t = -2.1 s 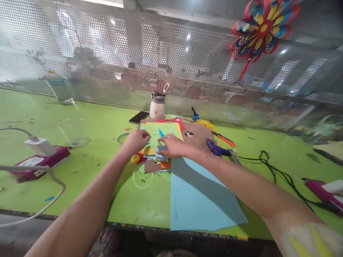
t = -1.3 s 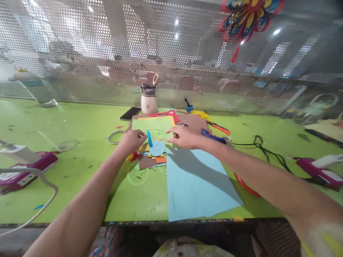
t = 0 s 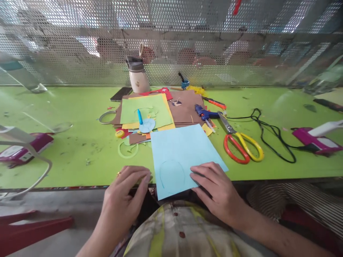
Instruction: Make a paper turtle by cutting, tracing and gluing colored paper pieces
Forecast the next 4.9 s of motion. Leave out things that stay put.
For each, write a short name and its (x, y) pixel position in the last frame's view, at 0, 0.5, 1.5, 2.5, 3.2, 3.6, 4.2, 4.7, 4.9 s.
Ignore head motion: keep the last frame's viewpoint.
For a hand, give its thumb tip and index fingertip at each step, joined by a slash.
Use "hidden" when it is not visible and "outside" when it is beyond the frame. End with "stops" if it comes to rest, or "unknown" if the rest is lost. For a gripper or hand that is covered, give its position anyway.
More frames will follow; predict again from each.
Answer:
light blue paper sheet: (184, 158) (184, 158) (173, 131) (152, 93) (138, 97) (151, 105) stops
scissors with red and yellow handles: (236, 139) (236, 139) (236, 139) (238, 138) (175, 131) (177, 130) (177, 130) (179, 131) (180, 131)
left hand: (149, 181)/(153, 180) (155, 178)/(172, 180) (157, 139)/(160, 136) (153, 95)/(153, 89) (130, 89)/(128, 80) (143, 96)/(141, 88) stops
right hand: (196, 186)/(189, 179) (204, 190)/(193, 185) (223, 153)/(218, 144) (231, 145)/(225, 137) (173, 140)/(170, 136) (173, 139)/(171, 135) (176, 139)/(171, 137) stops

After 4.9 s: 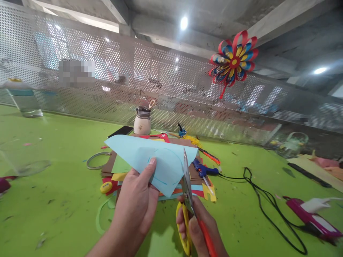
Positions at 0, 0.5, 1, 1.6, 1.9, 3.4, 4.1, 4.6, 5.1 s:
light blue paper sheet: (156, 159) (156, 158) (157, 151) (159, 153) (162, 155) (158, 154) (160, 157) stops
scissors with red and yellow handles: (190, 204) (191, 203) (193, 205) (194, 201) (193, 202) (191, 207) (192, 208) (192, 209) (191, 212)
left hand: (157, 160)/(157, 152) (158, 158)/(157, 151) (164, 150)/(163, 144) (163, 151)/(160, 144) (162, 153)/(161, 149) (162, 152)/(163, 147) (164, 156)/(166, 149) (163, 157)/(166, 150) (160, 155)/(163, 150)
right hand: (187, 217)/(178, 202) (190, 220)/(179, 201) (193, 212)/(181, 201) (193, 211)/(178, 200) (193, 211)/(178, 199) (192, 215)/(179, 207) (194, 214)/(180, 206) (193, 215)/(181, 210) (193, 217)/(180, 215)

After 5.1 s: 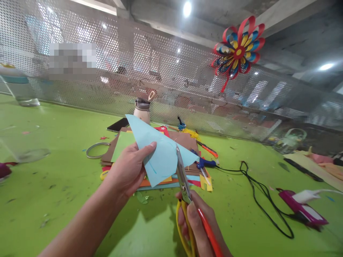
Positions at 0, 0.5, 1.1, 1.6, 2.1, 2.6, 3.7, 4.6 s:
light blue paper sheet: (160, 148) (163, 150) (164, 152) (163, 153) (162, 153) (159, 154) (165, 158) (164, 160)
scissors with red and yellow handles: (187, 198) (188, 200) (189, 199) (188, 200) (188, 200) (186, 203) (189, 206) (190, 209)
left hand: (158, 145)/(161, 140) (163, 146)/(165, 141) (164, 147)/(166, 143) (162, 148)/(166, 142) (159, 146)/(164, 143) (154, 144)/(159, 141) (158, 149)/(166, 149) (159, 150)/(167, 149)
right hand: (188, 202)/(176, 201) (191, 207)/(176, 201) (191, 205)/(178, 200) (190, 206)/(178, 203) (188, 207)/(177, 204) (187, 209)/(176, 208) (192, 210)/(176, 206) (194, 214)/(178, 212)

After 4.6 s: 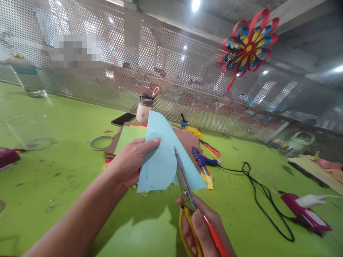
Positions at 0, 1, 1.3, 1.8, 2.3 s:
light blue paper sheet: (166, 154) (168, 158) (167, 158) (167, 162) (174, 165)
scissors with red and yellow handles: (190, 203) (192, 204) (191, 205) (193, 207) (197, 210)
left hand: (162, 144)/(170, 144) (166, 147)/(173, 147) (164, 147)/(172, 148) (166, 147)/(172, 152) (168, 149)/(172, 153)
right hand: (194, 209)/(178, 206) (195, 209)/(178, 204) (194, 209)/(177, 205) (198, 216)/(178, 202) (199, 216)/(182, 209)

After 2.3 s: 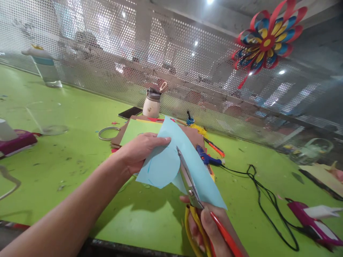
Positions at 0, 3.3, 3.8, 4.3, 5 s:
light blue paper sheet: (177, 158) (185, 161) (185, 155) (184, 151) (168, 155)
scissors with red and yellow handles: (197, 205) hidden (214, 211) (220, 216) (223, 201)
left hand: (172, 143)/(176, 147) (172, 138)/(176, 140) (170, 140)/(174, 139) (166, 135)/(172, 134) (174, 140)/(175, 145)

